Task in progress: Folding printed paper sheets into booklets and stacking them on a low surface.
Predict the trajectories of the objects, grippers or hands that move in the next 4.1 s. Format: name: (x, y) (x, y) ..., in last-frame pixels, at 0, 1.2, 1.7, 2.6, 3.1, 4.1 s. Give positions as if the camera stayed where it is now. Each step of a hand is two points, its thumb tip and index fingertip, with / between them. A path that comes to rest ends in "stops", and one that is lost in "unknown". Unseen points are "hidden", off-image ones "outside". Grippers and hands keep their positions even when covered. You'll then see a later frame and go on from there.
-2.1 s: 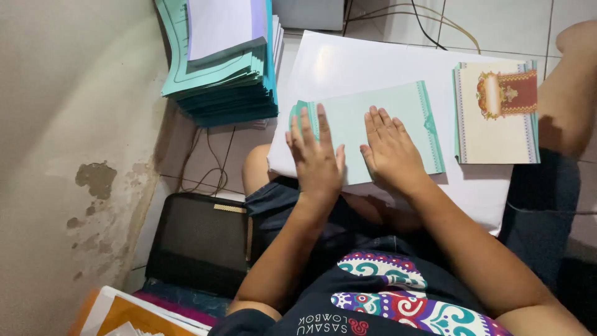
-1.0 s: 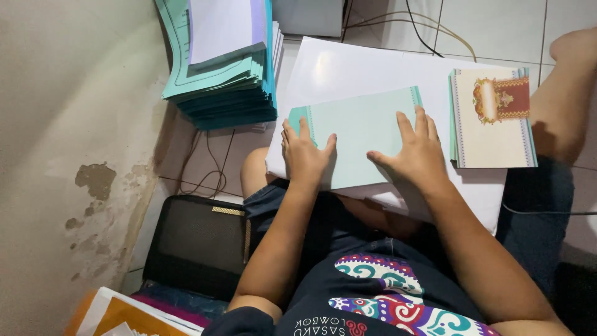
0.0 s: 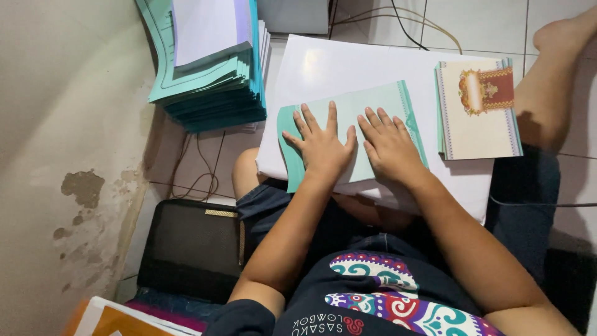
cream and mint printed card: (479, 109) (362, 140) (350, 116) (350, 139) stops
left hand: (353, 129)/(332, 104) (343, 146)/(357, 143) (315, 134)/(286, 116) (307, 147)/(295, 138) (308, 148)/(285, 131) (335, 132)/(307, 113)
right hand: (365, 143)/(359, 119) (385, 125)/(409, 98) (398, 125)/(398, 120) (398, 139)/(407, 133) (343, 156)/(344, 125) (353, 157)/(352, 129)

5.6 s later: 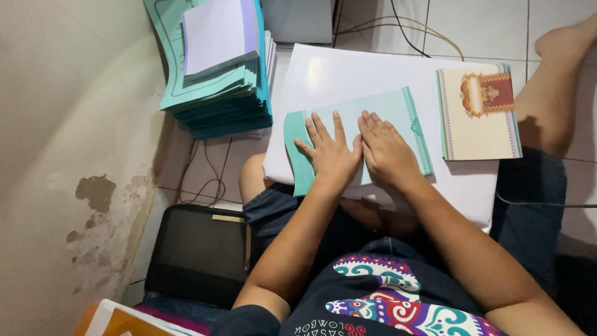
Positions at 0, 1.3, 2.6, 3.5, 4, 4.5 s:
cream and mint printed card: (479, 113) (390, 97) (363, 140) stops
left hand: (360, 138)/(333, 115) (351, 154)/(361, 140) (319, 163)/(303, 150) (319, 168)/(300, 151) (346, 144)/(327, 123) (345, 148)/(325, 127)
right hand: (363, 145)/(359, 120) (434, 149)/(438, 143) (403, 149)/(418, 140) (352, 161)/(357, 129) (352, 159)/(357, 127) (353, 150)/(357, 121)

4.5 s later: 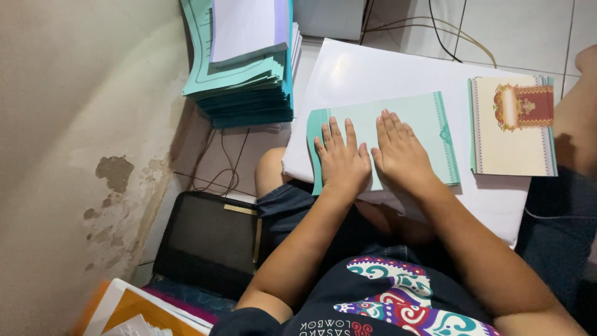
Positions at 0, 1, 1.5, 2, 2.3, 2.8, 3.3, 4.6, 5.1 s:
cream and mint printed card: (513, 126) (513, 126) (513, 126) (513, 126) (513, 126) (525, 136) (526, 127) (398, 141) (390, 125)
left hand: (366, 145)/(348, 121) (356, 144)/(323, 126) (358, 146)/(325, 131) (352, 143)/(320, 128) (358, 145)/(328, 127) (354, 146)/(356, 131) (349, 145)/(350, 128) (368, 146)/(361, 135) (358, 138)/(323, 109)
right hand: (373, 146)/(380, 118) (454, 295)/(431, 323) unknown

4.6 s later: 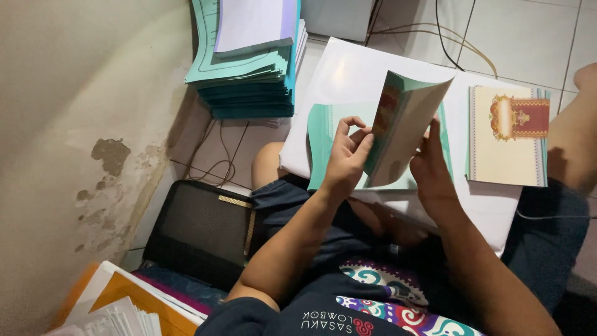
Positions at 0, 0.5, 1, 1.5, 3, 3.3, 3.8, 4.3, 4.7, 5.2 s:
cream and mint printed card: (403, 129) (393, 115) (381, 138) stops
cream and mint printed card: (508, 135) (508, 135) (508, 135) (508, 135) (508, 135) (508, 135) (508, 135) (509, 128) (520, 127) (402, 130)
left hand: (372, 136)/(365, 126) (362, 128)/(331, 99) (331, 142)/(321, 138) (330, 145)/(320, 136) (369, 143)/(360, 118) (355, 121)/(344, 99) (363, 120)/(342, 102) (353, 129)/(354, 114) (357, 132)/(361, 124) (358, 137)/(367, 115)
right hand: (412, 156)/(435, 116) (424, 137)/(425, 132) (434, 144)/(443, 149) (432, 147)/(451, 131) (375, 130)/(379, 104) (381, 155)/(385, 129) (388, 146)/(422, 118) (461, 140)/(488, 129) (499, 137)/(502, 132) (421, 140)/(427, 120)

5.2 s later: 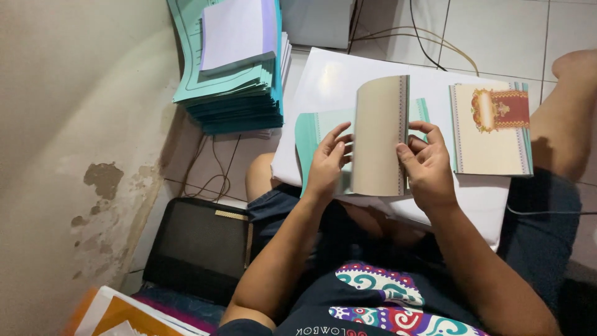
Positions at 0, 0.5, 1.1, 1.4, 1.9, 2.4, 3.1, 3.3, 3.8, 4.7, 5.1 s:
cream and mint printed card: (381, 136) (376, 151) (368, 139) (367, 143) (368, 143) (369, 142) (372, 146) stops
cream and mint printed card: (492, 129) (492, 129) (492, 129) (492, 129) (492, 129) (492, 129) (492, 129) (492, 129) (492, 129) (498, 124) (502, 122)
left hand: (342, 145)/(349, 122) (367, 165)/(330, 114) (328, 144)/(315, 138) (327, 144)/(313, 134) (328, 147)/(314, 134) (357, 153)/(344, 120) (345, 137)/(323, 117) (335, 140)/(314, 122) (342, 143)/(323, 121) (339, 144)/(335, 127) (340, 147)/(338, 131)
right hand: (401, 145)/(406, 125) (387, 157)/(375, 152) (417, 139)/(428, 138) (417, 145)/(427, 145) (419, 145)/(429, 144) (358, 158)/(365, 128) (371, 154)/(373, 126) (378, 163)/(402, 126) (362, 143)/(359, 118) (459, 119)/(476, 129) (490, 117)/(490, 122)

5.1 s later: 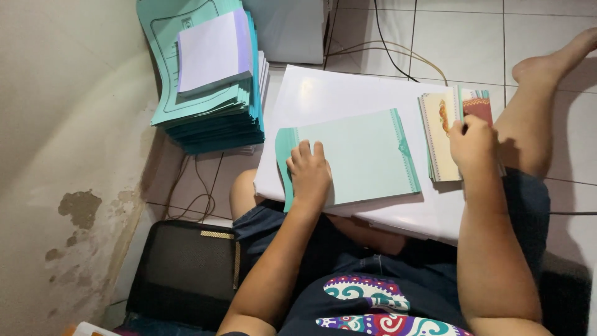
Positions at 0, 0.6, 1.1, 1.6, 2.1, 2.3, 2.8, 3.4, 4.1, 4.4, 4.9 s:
cream and mint printed card: (469, 131) (358, 154) (359, 138) (349, 150) stops
left hand: (322, 160)/(319, 145) (329, 163)/(340, 159) (322, 151)/(294, 133) (310, 163)/(294, 157) (312, 165)/(294, 158) (311, 165)/(293, 157) (316, 150)/(293, 127) (332, 152)/(305, 132) (325, 150)/(294, 135) (324, 149)/(298, 132) (320, 147)/(297, 133)
right hand: (460, 124)/(461, 129) (383, 142)/(393, 128) (405, 133)/(410, 137) (396, 145)/(403, 144) (396, 148)/(405, 141) (390, 148)/(412, 120) (341, 155)/(345, 128) (348, 135)/(358, 112) (360, 151)/(384, 125) (357, 152)/(370, 128) (355, 160)/(359, 133)

